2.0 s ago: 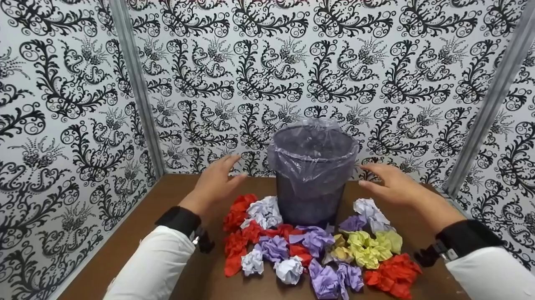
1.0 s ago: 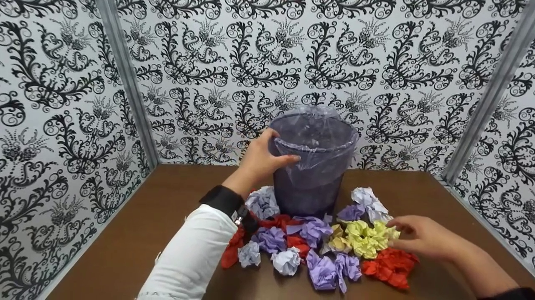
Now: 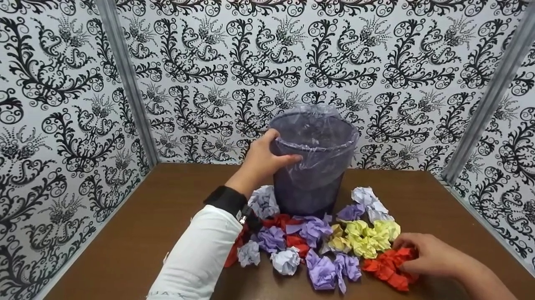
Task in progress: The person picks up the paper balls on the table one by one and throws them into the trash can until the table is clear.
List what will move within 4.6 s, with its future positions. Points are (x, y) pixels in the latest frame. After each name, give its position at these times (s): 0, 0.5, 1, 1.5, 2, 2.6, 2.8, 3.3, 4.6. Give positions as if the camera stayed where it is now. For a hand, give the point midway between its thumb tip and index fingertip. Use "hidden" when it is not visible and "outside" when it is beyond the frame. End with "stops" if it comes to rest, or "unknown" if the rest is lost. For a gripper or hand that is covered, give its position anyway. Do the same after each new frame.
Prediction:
red crumpled paper ball: (401, 258) (408, 255) (418, 222) (416, 167) (383, 127) (344, 117) (329, 122) (314, 135) (301, 203)
right hand: (400, 261) (405, 255) (415, 226) (411, 170) (378, 128) (342, 118) (330, 124) (317, 141) (342, 130)

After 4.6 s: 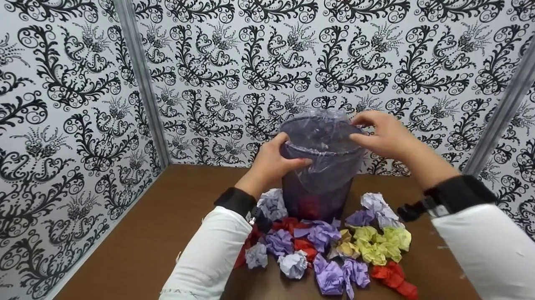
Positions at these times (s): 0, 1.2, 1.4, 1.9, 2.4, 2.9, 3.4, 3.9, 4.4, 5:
white crumpled paper ball: (373, 203) (373, 203) (371, 201) (372, 202) (377, 195) (390, 176) (395, 137) (372, 104) (337, 107) (315, 129)
right hand: (352, 135) (376, 196) (374, 199) (377, 206) (380, 200) (392, 178) (397, 139) (374, 107) (342, 109) (322, 132)

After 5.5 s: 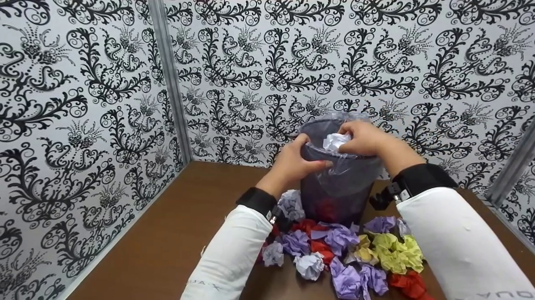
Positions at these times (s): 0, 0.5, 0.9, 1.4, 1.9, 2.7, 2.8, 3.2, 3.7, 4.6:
yellow crumpled paper ball: (412, 247) (412, 247) (412, 247) (412, 247) (412, 247) (412, 247) (412, 247) (416, 244) (417, 247) (426, 231)
right hand: (342, 148) (342, 150) (341, 145) (364, 143) (404, 176) (405, 240) (404, 241) (407, 247) (409, 252) (422, 228)

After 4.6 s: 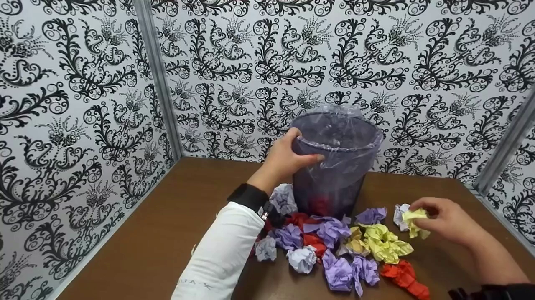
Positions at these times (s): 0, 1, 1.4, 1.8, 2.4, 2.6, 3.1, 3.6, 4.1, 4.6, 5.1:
yellow crumpled paper ball: (416, 223) (429, 181) (430, 146) (408, 105) (351, 100) (341, 106) (331, 128) (325, 137) (309, 183) stops
right hand: (412, 219) (429, 179) (431, 144) (410, 103) (350, 96) (339, 103) (329, 127) (326, 137) (330, 135) (379, 124) (403, 168)

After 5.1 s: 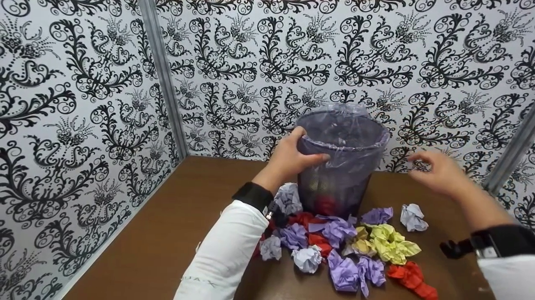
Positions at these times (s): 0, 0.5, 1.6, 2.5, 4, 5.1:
white crumpled paper ball: (413, 217) (413, 217) (417, 224) (422, 188) (344, 118) hidden
right hand: (410, 167) (407, 203) (412, 223) (418, 186) (341, 120) (331, 134)

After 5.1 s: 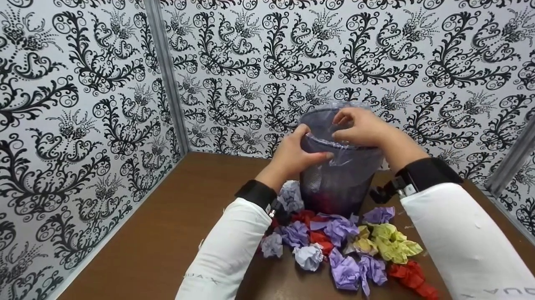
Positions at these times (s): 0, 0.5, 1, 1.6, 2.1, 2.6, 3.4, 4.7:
right hand: (335, 133) (361, 141) (396, 188) (387, 237) (393, 243) (391, 247) (395, 238) (392, 247)

